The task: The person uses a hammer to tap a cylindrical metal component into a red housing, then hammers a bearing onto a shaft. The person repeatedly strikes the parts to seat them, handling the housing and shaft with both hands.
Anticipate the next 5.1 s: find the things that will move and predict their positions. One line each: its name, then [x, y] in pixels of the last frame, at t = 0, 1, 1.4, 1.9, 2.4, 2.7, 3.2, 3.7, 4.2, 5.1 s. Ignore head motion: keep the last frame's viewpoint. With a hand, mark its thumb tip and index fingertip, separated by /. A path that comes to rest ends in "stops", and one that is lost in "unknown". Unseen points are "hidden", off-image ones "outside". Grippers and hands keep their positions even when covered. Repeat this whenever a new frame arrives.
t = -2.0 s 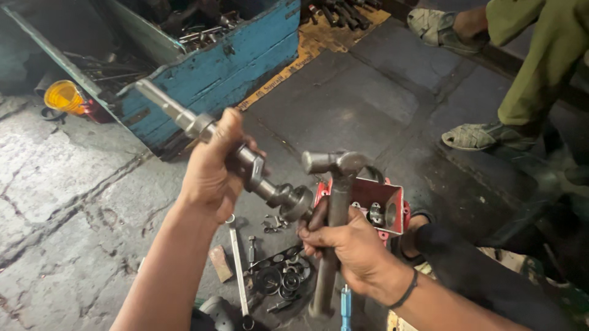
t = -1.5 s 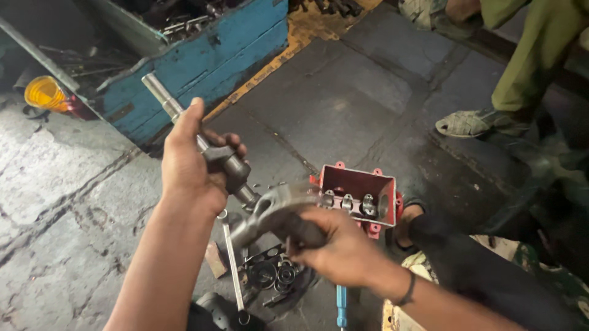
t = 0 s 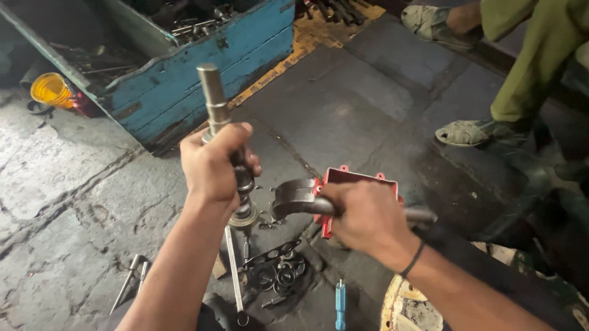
steel claw hammer: [331, 204] [373, 148] [340, 182] [333, 240] outside [332, 309] stops
steel crankshaft: [230, 152] [215, 150] [212, 149] [186, 155] [152, 187] [181, 173] [230, 191] [259, 204] [298, 210] [306, 212]
round ball bearing: [243, 216] [259, 215] [333, 295] [333, 295] [333, 295] [313, 290] [271, 278] [347, 185] [319, 204] [317, 207]
left hand: [246, 122]/[240, 132] [211, 115]/[209, 129] [201, 115]/[207, 120] [175, 119]/[171, 129] [153, 155]/[159, 169] [195, 158]/[198, 164] [264, 187]/[249, 190] [289, 214]/[277, 209] [328, 228]/[323, 203] [331, 231]/[331, 208]
right hand: [332, 208]/[323, 200] [361, 187]/[360, 178] [358, 215]/[336, 200] [348, 265]/[333, 244] outside [323, 296]/[319, 288] [261, 298]/[259, 276] [342, 212]/[350, 162] [319, 235]/[342, 165] [312, 243]/[338, 165]

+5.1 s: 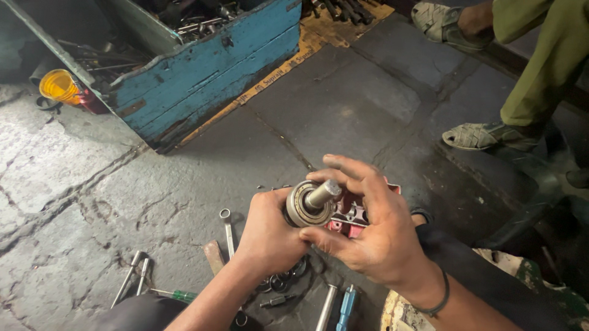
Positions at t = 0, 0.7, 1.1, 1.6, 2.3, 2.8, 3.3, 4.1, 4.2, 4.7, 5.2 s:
steel claw hammer: [326, 309] [326, 309] [326, 309] [326, 309] [326, 309] [326, 309] [326, 309] [325, 317] [325, 318] [324, 323] [466, 268]
steel crankshaft: [299, 210] [270, 201] [255, 197] [153, 203] [90, 259] [206, 202] [349, 204] [364, 211] [365, 210] [366, 203] [362, 199]
round ball bearing: [310, 204] [273, 195] [257, 188] [139, 194] [77, 254] [206, 193] [349, 198] [365, 208] [366, 206] [368, 198] [363, 194]
red pump housing: [354, 213] [353, 205] [353, 201] [299, 174] [212, 242] [225, 248] stops
left hand: [325, 229]/[325, 206] [294, 212]/[289, 209] [283, 205]/[277, 204] [195, 209]/[192, 206] [167, 253]/[163, 250] [244, 212]/[240, 207] [378, 215]/[377, 210] [385, 222]/[381, 209] [384, 221]/[381, 207] [388, 217]/[383, 207] [383, 210]/[379, 202]
right hand: [303, 241]/[331, 160] [351, 248]/[342, 173] [359, 230]/[355, 174] [318, 194]/[336, 142] [218, 244]/[235, 238] [324, 247]/[327, 235] [416, 249]/[417, 233] [318, 316]/[323, 314] [321, 316]/[326, 314] [329, 320]/[332, 313] [477, 283]/[479, 271]

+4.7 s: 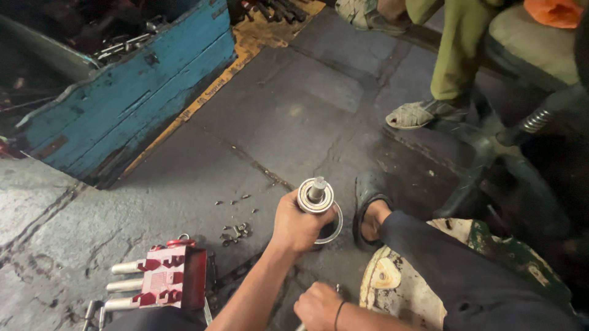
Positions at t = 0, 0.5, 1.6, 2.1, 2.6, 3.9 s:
steel claw hammer: [304, 325] [408, 243] [380, 154] [370, 171] stops
left hand: [336, 210]/[330, 200] [331, 203]/[327, 196] [331, 215]/[325, 198] [336, 210]/[321, 195] [330, 203]/[322, 193] [326, 202]/[318, 192]
right hand: [310, 321]/[312, 314] [427, 253]/[429, 241] [383, 178]/[394, 159] [379, 185]/[379, 161] [380, 189]/[375, 160] [377, 189]/[371, 158]

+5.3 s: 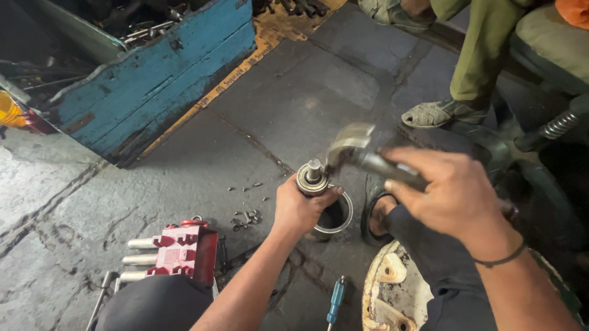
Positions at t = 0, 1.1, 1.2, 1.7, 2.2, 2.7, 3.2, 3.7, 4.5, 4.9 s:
steel claw hammer: [387, 167] [392, 172] [390, 173] [394, 145] [385, 153] [378, 163] [370, 149] [361, 172] [366, 184] [387, 171]
left hand: [339, 191]/[323, 179] [337, 192]/[322, 177] [337, 192]/[321, 177] [336, 203]/[327, 184] [341, 202]/[331, 189] [326, 202]/[325, 186] [327, 203]/[326, 187] [330, 195]/[324, 176] [329, 192]/[326, 177] [325, 191]/[320, 180]
right hand: [389, 185]/[389, 152] [402, 188]/[396, 158] [401, 191]/[396, 161] [397, 168]/[406, 136] [390, 176]/[394, 143] [385, 180]/[385, 152] [373, 170]/[378, 138] [366, 188]/[365, 158] [370, 194]/[360, 169] [394, 184]/[392, 156]

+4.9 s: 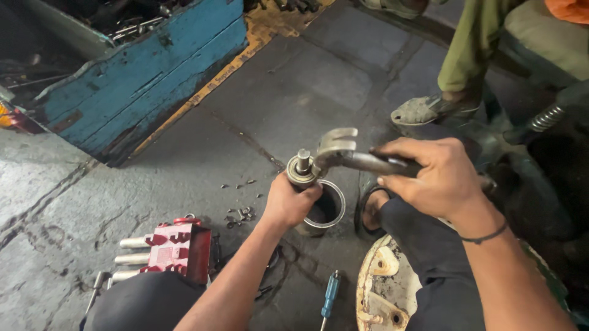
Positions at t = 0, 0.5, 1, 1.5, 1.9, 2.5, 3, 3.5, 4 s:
steel claw hammer: [377, 164] [377, 142] [370, 128] [354, 163] [352, 174] [378, 151] [391, 133] [382, 131] [367, 133]
steel crankshaft: [303, 173] [298, 175] [307, 176] [308, 180] [306, 189] [303, 178] [304, 173] [303, 175] [299, 177]
round ball bearing: [302, 170] [299, 171] [307, 172] [308, 175] [308, 182] [303, 171] [304, 169] [303, 171] [299, 173]
right hand: [385, 177]/[383, 149] [379, 164]/[385, 131] [365, 148]/[377, 117] [355, 173]/[348, 148] [360, 183]/[352, 158] [383, 169]/[378, 137] [383, 146]/[386, 130] [383, 145]/[385, 130] [377, 143]/[369, 123]

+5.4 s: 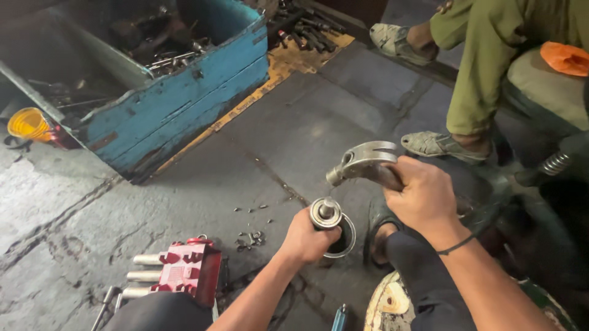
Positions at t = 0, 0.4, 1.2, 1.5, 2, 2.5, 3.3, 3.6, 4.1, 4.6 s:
steel claw hammer: [382, 172] [373, 186] [391, 181] [393, 194] [387, 195] [393, 198] [373, 179] [387, 163] [387, 188] [380, 204]
steel crankshaft: [326, 217] [326, 217] [320, 211] [320, 211] [321, 212] [325, 216] [331, 218] [332, 217] [318, 214] [312, 206]
round ball bearing: [326, 213] [326, 214] [320, 208] [320, 209] [321, 209] [325, 211] [331, 214] [332, 214] [318, 212] [312, 204]
right hand: [381, 178]/[385, 173] [379, 193]/[371, 176] [398, 192]/[393, 173] [402, 199]/[393, 186] [396, 207]/[393, 191] [383, 205]/[384, 192] [374, 190]/[367, 174] [383, 179]/[381, 167] [389, 197]/[386, 179] [379, 206]/[378, 199]

